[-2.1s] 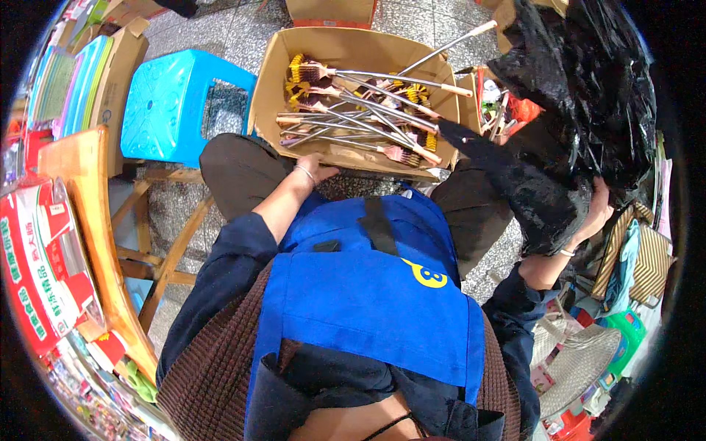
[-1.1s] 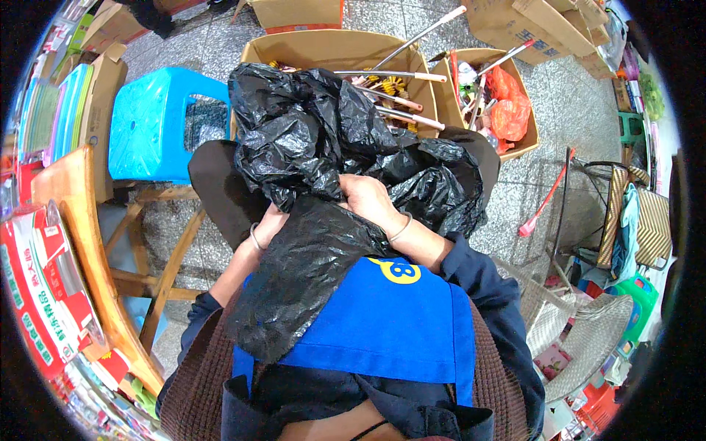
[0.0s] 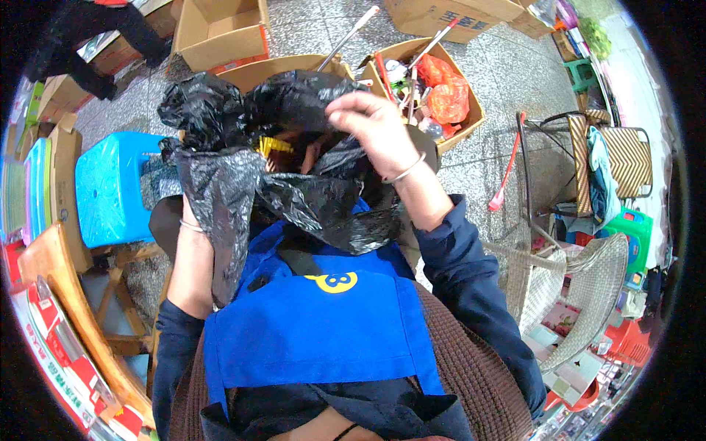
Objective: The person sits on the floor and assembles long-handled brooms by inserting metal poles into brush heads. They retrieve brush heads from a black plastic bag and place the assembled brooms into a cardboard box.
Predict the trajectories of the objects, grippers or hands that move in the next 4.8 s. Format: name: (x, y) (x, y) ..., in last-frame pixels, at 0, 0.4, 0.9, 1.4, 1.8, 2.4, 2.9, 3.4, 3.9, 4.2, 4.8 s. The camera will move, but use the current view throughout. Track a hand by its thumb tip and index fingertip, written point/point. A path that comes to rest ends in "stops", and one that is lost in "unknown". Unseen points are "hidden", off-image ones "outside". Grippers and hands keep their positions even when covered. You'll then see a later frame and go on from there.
black plastic bag: (281, 154) (390, 59) (437, 112) (438, 109) (440, 101) stops
pink plastic handle grip: hidden hidden hidden hidden hidden (460, 112) (347, 123) (339, 135) (336, 136) (330, 134) (337, 135)
long brush with metal pole: hidden hidden hidden hidden hidden hidden hidden hidden (273, 167) (265, 141) (177, 185)
left hand: (210, 156)/(245, 150) (305, 9)/(339, 18) (352, 116)/(356, 114) (338, 123)/(342, 119) (265, 190)/(268, 186) (248, 196)/(249, 190) (228, 171)/(228, 169) (262, 189)/(251, 181) (267, 184)/(262, 182) (245, 160)/(239, 161) (146, 210)/(137, 208)
right hand: (334, 120)/(329, 113) (523, 46)/(523, 39) (451, 148)/(453, 146) (453, 137)/(457, 130) (412, 142)/(421, 148) (478, 96)/(466, 95) (332, 126)/(335, 122) (333, 141)/(333, 136) (328, 141)/(328, 136) (328, 140)/(328, 137) (334, 140)/(326, 128)

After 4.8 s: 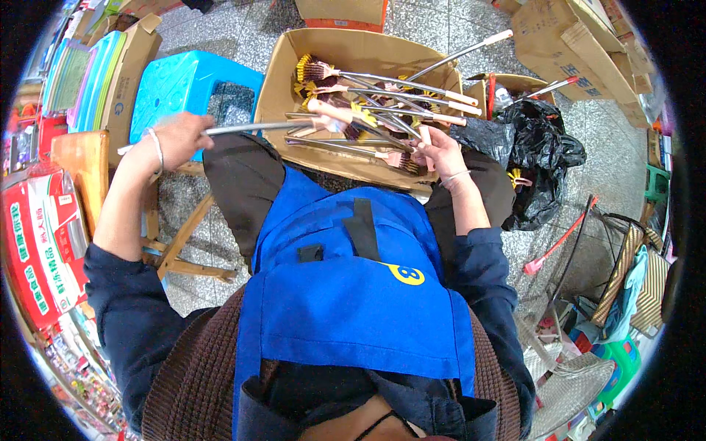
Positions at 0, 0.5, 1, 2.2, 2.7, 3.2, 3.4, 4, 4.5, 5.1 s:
pink plastic handle grip: (426, 141) (407, 162) (395, 174) (400, 214) (400, 215) (400, 227) (389, 244) (426, 197) (498, 140) (479, 85)
long brush with metal pole: (248, 128) (271, 31) (347, 35) (295, 88) (294, 87) (298, 86) (299, 92) (340, 82) (418, 82) (407, 74)
left hand: (207, 141)/(198, 136) (250, 85)/(247, 93) (355, 60)/(367, 81) (213, 18)/(228, 43) (216, 18)/(230, 43) (217, 4)/(222, 46) (226, 5)/(233, 39) (343, 69)/(347, 85) (344, 164)/(342, 159) (338, 136)/(335, 133)
right hand: (421, 144)/(418, 129) (386, 172)/(386, 172) (365, 172)/(371, 176) (383, 225)/(398, 193) (389, 222)/(407, 197) (386, 240)/(387, 216) (387, 238)/(368, 245) (414, 190)/(423, 178) (487, 137)/(496, 132) (475, 86)/(474, 78)

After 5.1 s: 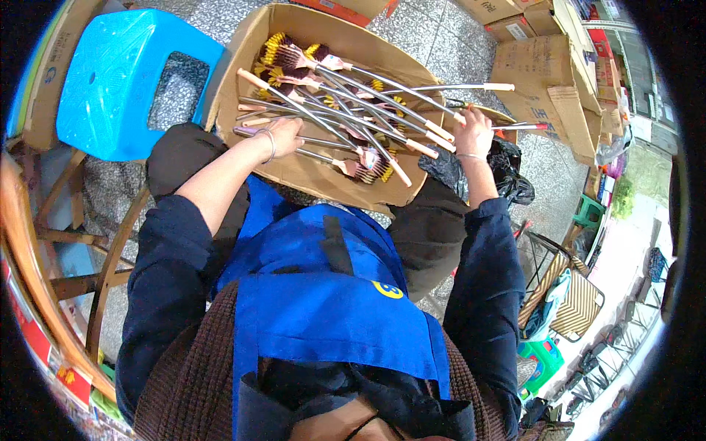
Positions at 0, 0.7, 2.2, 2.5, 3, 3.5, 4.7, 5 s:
long brush with pink grip: (314, 116) (312, 116) (400, 75) stops
left hand: (301, 140)/(296, 134) (314, 181)/(307, 174) (308, 178)/(300, 169) (279, 157)/(273, 150) (260, 168)/(258, 164) (256, 168)/(253, 164) (293, 166)/(290, 163) (287, 160)/(291, 151)
right hand: (458, 120)/(460, 112) (313, 150)/(324, 118) (478, 170)/(477, 162) (485, 238)/(486, 233) (440, 195)/(438, 189) (440, 178)/(439, 175) (392, 157)/(395, 155) (401, 158)/(402, 148)

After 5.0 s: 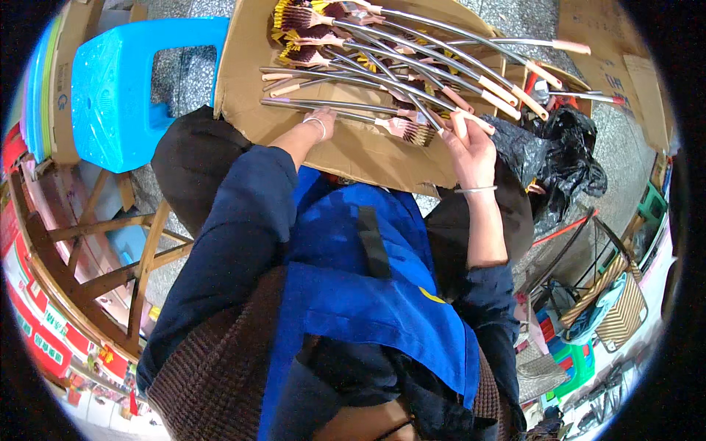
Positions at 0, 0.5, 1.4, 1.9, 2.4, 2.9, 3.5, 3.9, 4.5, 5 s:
pink plastic handle grip: (459, 126) (456, 130) (517, 148) (413, 273) (411, 297) (408, 299) (410, 310) (396, 329) (384, 284) (503, 209)
long brush with metal pole: (347, 115) (351, 124) (231, 6) (224, 147) (233, 308) (220, 300) (249, 244) (262, 301) (267, 186) (420, 58)
left hand: (328, 126)/(332, 115) (330, 128)/(331, 122) (222, 62)/(221, 93) unknown
right hand: (449, 132)/(451, 119) (444, 135)/(446, 128) (524, 158)/(503, 144) (392, 309)/(414, 292) (388, 332)/(415, 319) (387, 332)/(411, 329) (388, 355)/(396, 330) (393, 369)/(369, 356) (386, 311)/(363, 307) (488, 215)/(495, 208)

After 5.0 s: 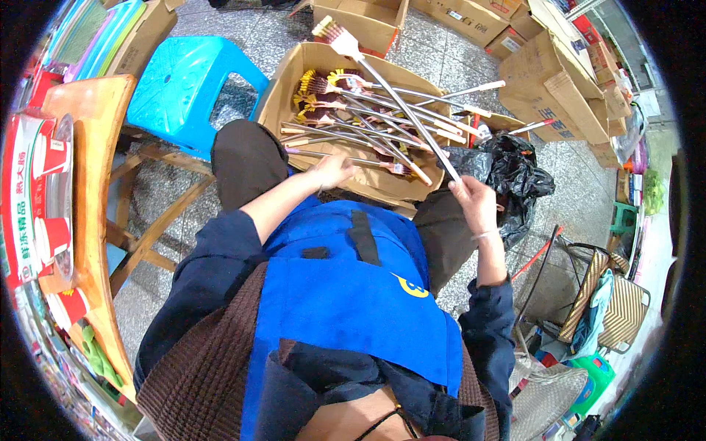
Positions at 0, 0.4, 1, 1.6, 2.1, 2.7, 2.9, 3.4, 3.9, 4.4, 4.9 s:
pink plastic handle grip: (463, 190) (452, 136) (453, 153) (453, 153) (453, 153) (453, 153) (453, 153) (453, 153) (453, 153) hidden hidden
long brush with metal pole: (395, 97) (388, 104) (381, 109) stops
yellow and maroon brush head: hidden hidden hidden (486, 203) (486, 203) (473, 200) (474, 199) (490, 199) (518, 173) (428, 132) (444, 128)
left hand: (352, 172)/(347, 165) (331, 199)/(328, 194) (321, 193)/(320, 191) (297, 187)/(297, 187) (290, 189)/(290, 188) (291, 191)/(291, 190) (294, 191)/(295, 190) (298, 189)/(298, 189) (319, 194)/(318, 193) (333, 175)/(328, 183) (307, 146)/(309, 137)
right hand: (450, 182)/(456, 184) (439, 136)/(447, 135) (487, 148)/(492, 139) (477, 204)/(479, 204) (483, 205)/(489, 213) (484, 195)/(472, 197) (488, 197)/(480, 196) (501, 211)/(493, 204) (540, 169)/(533, 152) (451, 112)/(444, 110) (474, 119)/(466, 117)

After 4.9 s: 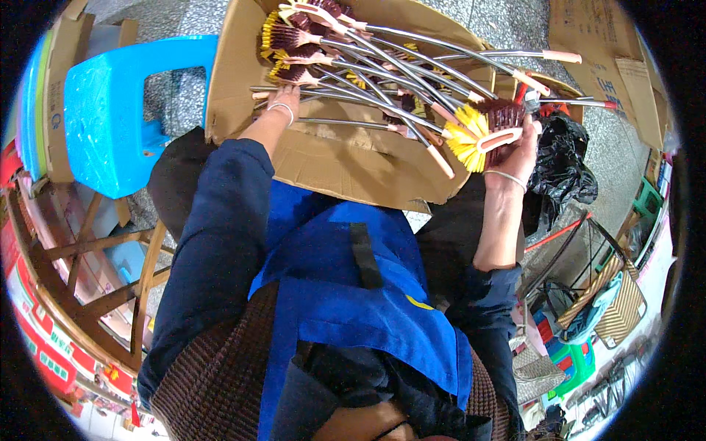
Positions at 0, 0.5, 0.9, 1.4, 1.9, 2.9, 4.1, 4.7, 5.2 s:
yellow and maroon brush head: (485, 135) (481, 134) (477, 137) (469, 134) (469, 131) (397, 303) (347, 348) (303, 385) (319, 383)
long brush with metal pole: (331, 96) (331, 96) (332, 107) (340, 117) (304, 216) outside outside (516, 308) (425, 341)
left hand: (292, 103)/(295, 89) (296, 135)/(299, 123) (310, 122)/(312, 105) (321, 123)/(325, 113) (257, 179)/(276, 177) (298, 295)/(311, 264) (351, 312)/(357, 300) (261, 332)/(294, 299) (358, 341)/(368, 312)
right hand: (532, 116)/(519, 105) (524, 117)/(515, 111) (520, 118)/(506, 106) (507, 106)/(496, 101) (502, 95)/(494, 93) (408, 256)/(410, 231) (414, 310)/(417, 315) (503, 313)/(514, 288) (435, 338)/(456, 309)

